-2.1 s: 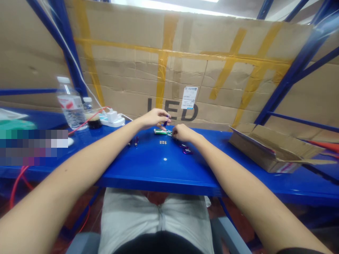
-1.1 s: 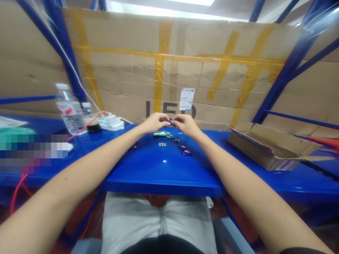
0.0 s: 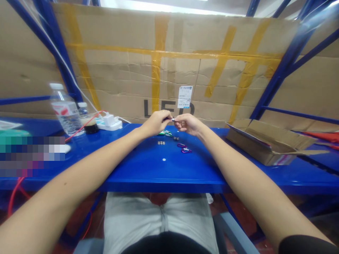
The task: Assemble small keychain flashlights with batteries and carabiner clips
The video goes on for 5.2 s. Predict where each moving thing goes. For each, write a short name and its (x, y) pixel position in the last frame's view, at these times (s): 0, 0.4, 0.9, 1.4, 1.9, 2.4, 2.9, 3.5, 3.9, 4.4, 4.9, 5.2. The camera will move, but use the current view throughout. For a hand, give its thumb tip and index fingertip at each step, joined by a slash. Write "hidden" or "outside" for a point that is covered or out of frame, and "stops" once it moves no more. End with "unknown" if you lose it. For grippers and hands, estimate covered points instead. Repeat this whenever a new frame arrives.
purple keychain flashlight body: (169, 119) (168, 121) (168, 120) (168, 119) (165, 114) (160, 112) (160, 112) (163, 116) (166, 117) (166, 118) (162, 117) (162, 117)
purple carabiner clip: (182, 145) (182, 145) (181, 143) (175, 117) (173, 121) (170, 119) (170, 120) stops
left hand: (171, 120)/(171, 122) (169, 121)/(170, 122) (170, 126)/(170, 126) (166, 118)/(167, 119) (171, 119)/(168, 117) (167, 116)/(166, 115) (167, 117)/(166, 116) (167, 119)/(168, 120) (165, 118)/(163, 116) (166, 121)/(168, 121) stops
right hand: (174, 122)/(177, 122) (179, 136)/(183, 135) (176, 142)/(179, 140) (173, 118)/(177, 116) (172, 119)/(171, 119) (169, 120)/(168, 120) (170, 121)/(168, 123) (171, 122)/(168, 125) (174, 123)/(169, 126) (174, 124)/(169, 127) (173, 121)/(171, 123) (174, 121)/(172, 123)

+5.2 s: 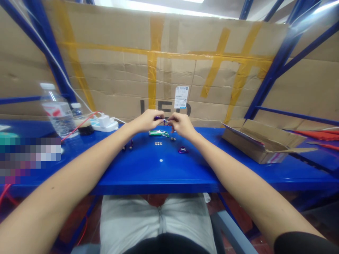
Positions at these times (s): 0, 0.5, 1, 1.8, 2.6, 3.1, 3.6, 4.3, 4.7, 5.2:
left hand: (162, 121)/(164, 122) (163, 120)/(164, 120) (161, 116)/(162, 114) (149, 97)/(161, 106) stops
right hand: (171, 122)/(169, 123) (173, 117)/(173, 118) (172, 119)/(168, 117) (166, 119)/(162, 117) (164, 121)/(159, 118) (164, 121)/(157, 119) (164, 121)/(158, 119) (164, 121)/(159, 119) stops

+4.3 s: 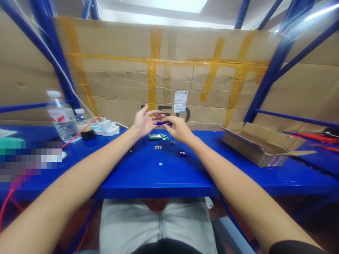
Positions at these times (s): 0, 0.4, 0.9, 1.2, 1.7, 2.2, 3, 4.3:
left hand: (149, 103)/(161, 113) (148, 103)/(161, 112) (148, 103)/(160, 112) (148, 104)/(160, 112) (147, 104)/(161, 111) (148, 104)/(161, 112) (162, 125)/(161, 124) (142, 137)/(141, 136)
right hand: (164, 125)/(159, 123) (164, 125)/(159, 123) (165, 124)/(160, 121) (166, 124)/(161, 122) (166, 124)/(161, 122) (166, 124)/(161, 123) (165, 127)/(166, 122) (177, 134)/(173, 134)

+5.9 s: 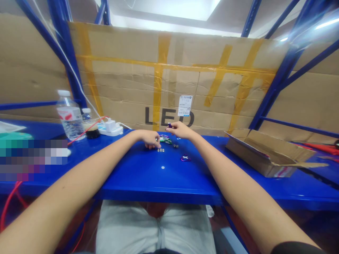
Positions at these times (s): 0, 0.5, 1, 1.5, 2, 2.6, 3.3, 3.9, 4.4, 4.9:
purple keychain flashlight body: (169, 126) (175, 130) (172, 134) (169, 137) (171, 138) (173, 132) (173, 133) (174, 143) (175, 145) (177, 138)
left hand: (160, 150)/(156, 148) (152, 150)/(156, 148) (145, 150)/(147, 148) (151, 148)/(151, 148) (156, 143)/(157, 142) (173, 133)/(173, 135) (168, 132)/(170, 133) (162, 151)/(165, 152) (164, 152)/(165, 152) (165, 149)/(167, 150)
right hand: (167, 129)/(171, 133) (171, 134)/(175, 137) (169, 139)/(170, 139) (168, 141)/(168, 141) (172, 140)/(165, 140) (173, 137)/(170, 137) (174, 136)/(170, 134) (175, 149)/(172, 144) (177, 150)/(172, 147) (179, 142)/(175, 141)

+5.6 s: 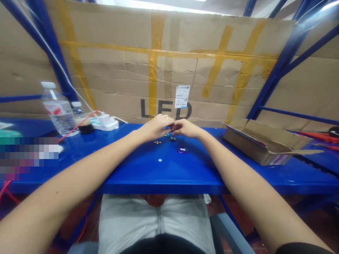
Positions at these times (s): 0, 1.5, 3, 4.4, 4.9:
purple keychain flashlight body: (174, 128) (169, 144) (171, 140) (170, 122) (170, 124)
small flashlight end cap: (174, 138) hidden hidden (173, 120) (173, 124)
left hand: (172, 129)/(173, 129) (154, 145)/(155, 146) (170, 138)/(171, 138) (171, 127)/(172, 127) (170, 123)/(169, 129)
right hand: (173, 135)/(171, 132) (172, 151)/(167, 148) (174, 145)/(170, 142) (174, 122)/(176, 122) (172, 124)/(173, 125)

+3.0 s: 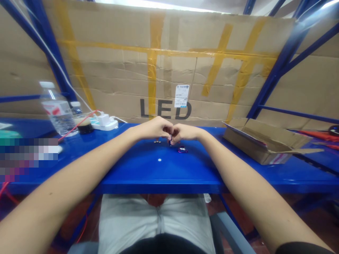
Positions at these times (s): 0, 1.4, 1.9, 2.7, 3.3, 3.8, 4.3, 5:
purple keychain flashlight body: (171, 140) (169, 122) (169, 124) (170, 123) (166, 122) (168, 122) (166, 123) (169, 120)
left hand: (170, 138)/(171, 138) (171, 126)/(171, 127) (169, 122)/(168, 128) (169, 123)/(170, 126) (171, 123)/(172, 124) (169, 122)/(170, 122) (171, 122)/(171, 125) (169, 121)/(170, 121)
right hand: (173, 145)/(170, 141) (174, 121)/(176, 121) (172, 124)/(172, 125) (173, 125)/(175, 126) (175, 123)/(177, 124) (173, 124)/(177, 124) (175, 123)/(178, 122) (172, 121)/(176, 121)

